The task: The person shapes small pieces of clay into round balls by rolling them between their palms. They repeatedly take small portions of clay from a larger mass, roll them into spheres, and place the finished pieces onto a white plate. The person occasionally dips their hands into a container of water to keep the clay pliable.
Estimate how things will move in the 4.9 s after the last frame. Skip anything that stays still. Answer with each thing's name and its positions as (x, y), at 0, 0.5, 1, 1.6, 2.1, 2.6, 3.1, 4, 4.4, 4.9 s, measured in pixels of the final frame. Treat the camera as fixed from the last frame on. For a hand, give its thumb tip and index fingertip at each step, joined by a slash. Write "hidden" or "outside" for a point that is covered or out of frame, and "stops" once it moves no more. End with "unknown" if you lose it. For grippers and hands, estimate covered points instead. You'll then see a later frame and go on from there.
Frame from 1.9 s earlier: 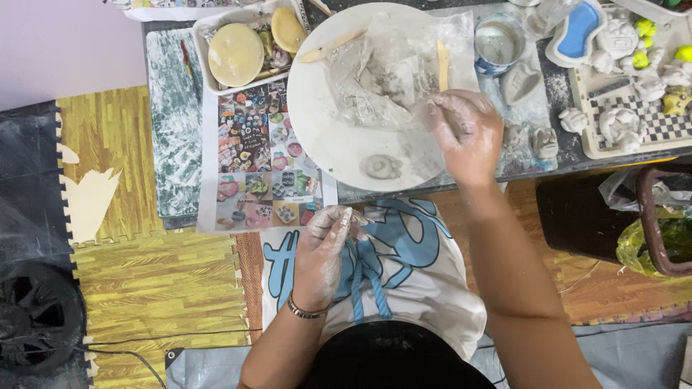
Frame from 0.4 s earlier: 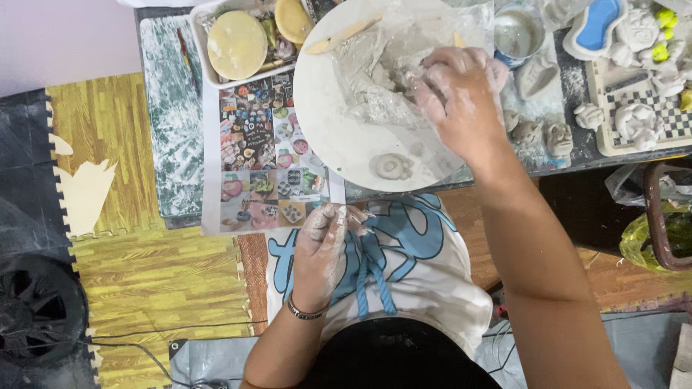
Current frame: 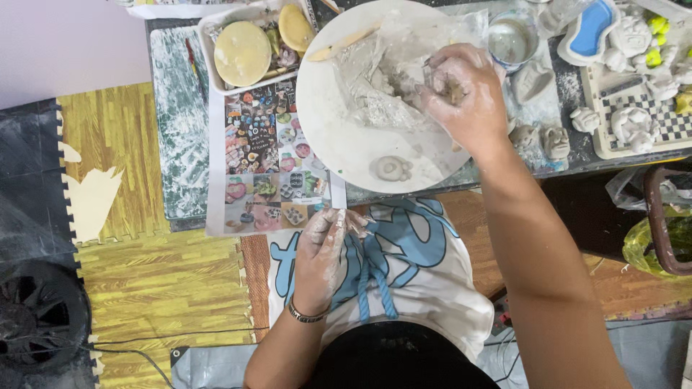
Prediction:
small grey clay ball: hidden (433, 68) (427, 120) (478, 153) hidden hidden hidden (435, 281) (431, 265) (430, 266)
left hand: (340, 221)/(351, 218) (341, 224)/(354, 222) (333, 221)/(338, 214) (382, 246)/(390, 243) (422, 269)/(427, 262) (381, 282)/(405, 253) (365, 273)/(418, 244) (391, 295)/(439, 269) (404, 305)/(436, 259) (431, 293)/(444, 261)
right hand: (424, 92)/(443, 87) (440, 67)/(437, 71) (433, 133)/(430, 116) (480, 160)/(477, 145) (548, 274)/(506, 226) (533, 277)/(469, 240) (520, 225)/(482, 216) (442, 296)/(449, 263) (445, 272)/(443, 254) (449, 267)/(443, 251)

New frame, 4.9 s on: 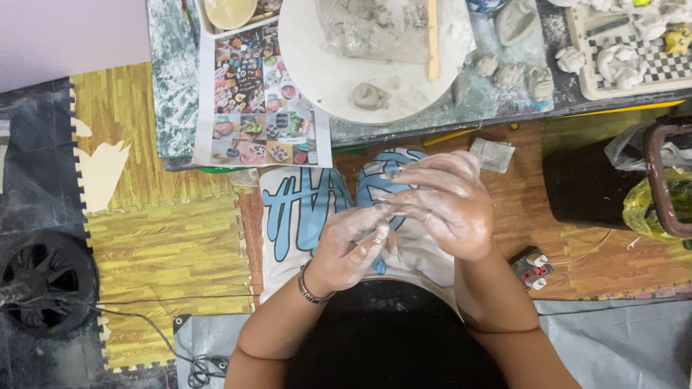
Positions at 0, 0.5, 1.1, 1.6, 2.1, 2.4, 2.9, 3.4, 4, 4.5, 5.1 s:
small grey clay ball: (384, 210) (370, 219) (353, 230) (360, 226) (361, 214) (358, 219) (357, 222) (354, 228) (381, 211) (437, 191) (437, 218)
left hand: (383, 232)/(399, 206) (358, 206)/(384, 206) (275, 167)/(319, 110) (274, 185)/(331, 116) (274, 189)/(331, 119) (275, 193)/(332, 123) (277, 190)/(328, 123) (280, 190)/(334, 122) (288, 181)/(357, 130) (310, 181)/(360, 146) (379, 231)/(363, 180)
right hand: (402, 210)/(396, 195) (411, 207)/(414, 185) (356, 234)/(351, 190) (361, 223)/(385, 141) (359, 213)/(382, 142) (362, 219)/(381, 147) (350, 226)/(383, 143) (344, 232)/(381, 142) (375, 207)/(374, 165) (435, 193)/(421, 189) (442, 224)/(419, 216)

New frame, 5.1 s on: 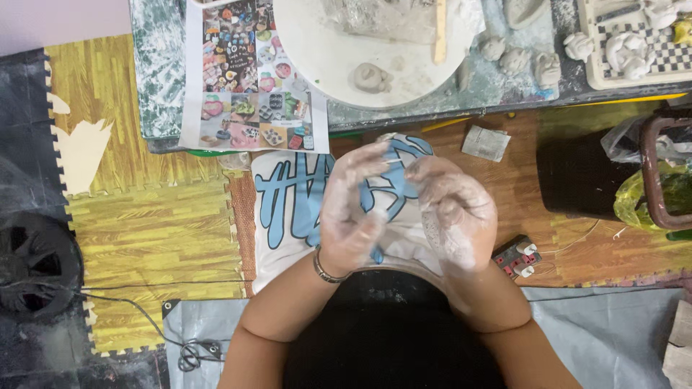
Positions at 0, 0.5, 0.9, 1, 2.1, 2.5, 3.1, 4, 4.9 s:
small grey clay ball: (446, 205) (400, 257) (382, 263) (382, 250) (382, 165) (378, 173) hidden hidden hidden
left hand: (384, 218)/(369, 161) (409, 257)/(386, 176) (376, 254)/(389, 186) (353, 232)/(384, 188) (336, 196)/(313, 150) (343, 196)/(322, 150) (341, 192)/(324, 149) (342, 194)/(329, 155) (345, 202)/(336, 166)
right hand: (451, 213)/(425, 203) (417, 285)/(404, 253) (404, 275)/(400, 257) (433, 249)/(428, 240) (406, 171)/(391, 125) (399, 171)/(383, 144) (373, 149)/(378, 123) (392, 165)/(386, 142) (378, 159)/(378, 149)

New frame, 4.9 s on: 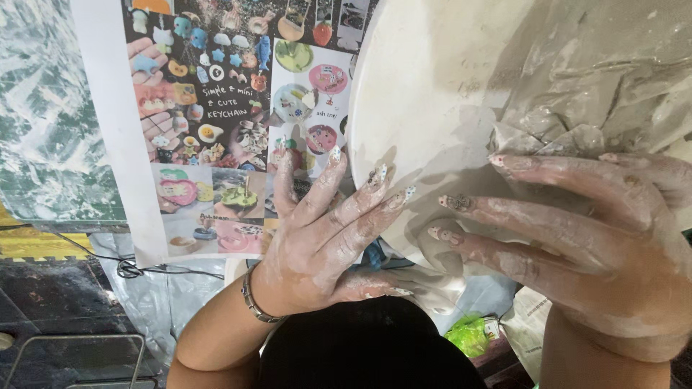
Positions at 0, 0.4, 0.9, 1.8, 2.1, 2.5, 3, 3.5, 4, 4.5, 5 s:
left hand: (398, 288)/(392, 203) (396, 290)/(394, 209) (396, 290)/(391, 208) (397, 290)/(397, 206) (396, 291)/(398, 206) (396, 291)/(399, 207) (394, 289)/(400, 208) (393, 290)/(399, 211) (399, 308)/(397, 213) (394, 310)/(388, 203) (400, 307)/(388, 200)
right hand: (478, 250)/(490, 243) (478, 248)/(474, 238) (485, 260)/(492, 202) (484, 263)/(478, 250) (501, 326)/(472, 293) (500, 305)/(485, 273) (489, 301)/(483, 271) (499, 283)/(499, 258) (485, 293)/(496, 250) (483, 326)/(480, 248) (506, 345)/(492, 246)

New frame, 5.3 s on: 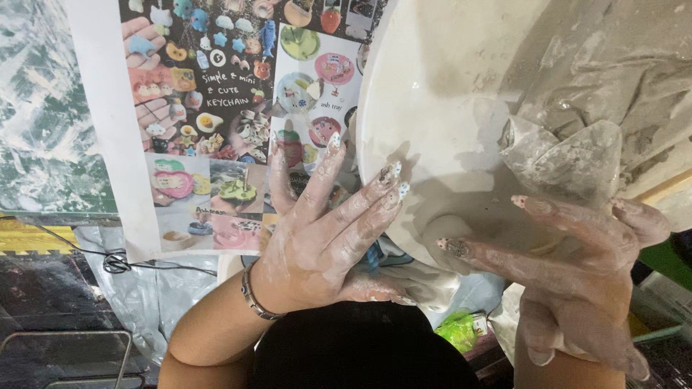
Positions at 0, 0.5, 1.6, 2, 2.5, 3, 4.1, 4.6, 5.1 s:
left hand: (402, 298)/(394, 194) (402, 289)/(397, 194) (408, 287)/(403, 195) (406, 292)/(404, 198) (399, 257)/(414, 223) (432, 308)/(441, 218) (429, 300)/(438, 215) (419, 305)/(407, 203) (399, 293)/(349, 189)
right hand: (517, 348)/(496, 252) (525, 348)/(499, 253) (526, 287)/(507, 235) (540, 288)/(519, 245) (536, 319)/(513, 236) (497, 273)/(493, 237) (535, 281)/(513, 229) (595, 306)/(689, 291) (642, 326)/outside

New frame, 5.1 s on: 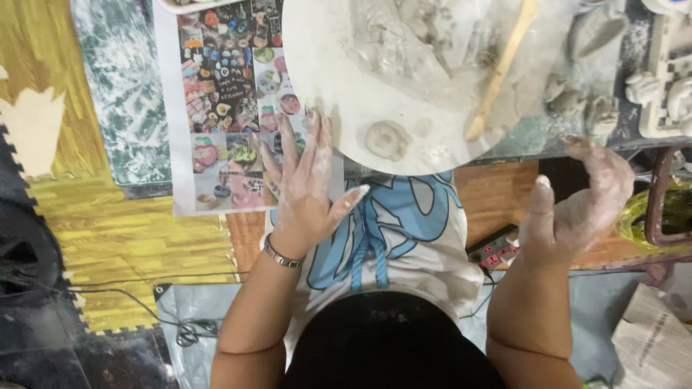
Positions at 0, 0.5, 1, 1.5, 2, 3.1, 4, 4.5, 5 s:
left hand: (365, 188)/(320, 121) (380, 182)/(348, 120) (376, 180)/(358, 124) (395, 166)/(382, 107) (393, 170)/(384, 113) (391, 175)/(388, 123) (423, 69)/outside (423, 67)/(413, 6) (432, 84)/(441, 55)
right hand: (537, 177)/(583, 149) (527, 150)/(547, 129) (525, 129)/(540, 109) (515, 107)/(532, 90) (478, 59)/(494, 32) (482, 57)/(499, 37) (480, 43)/(479, 35) (477, 44)/(471, 36) (504, 32)/(519, 40)

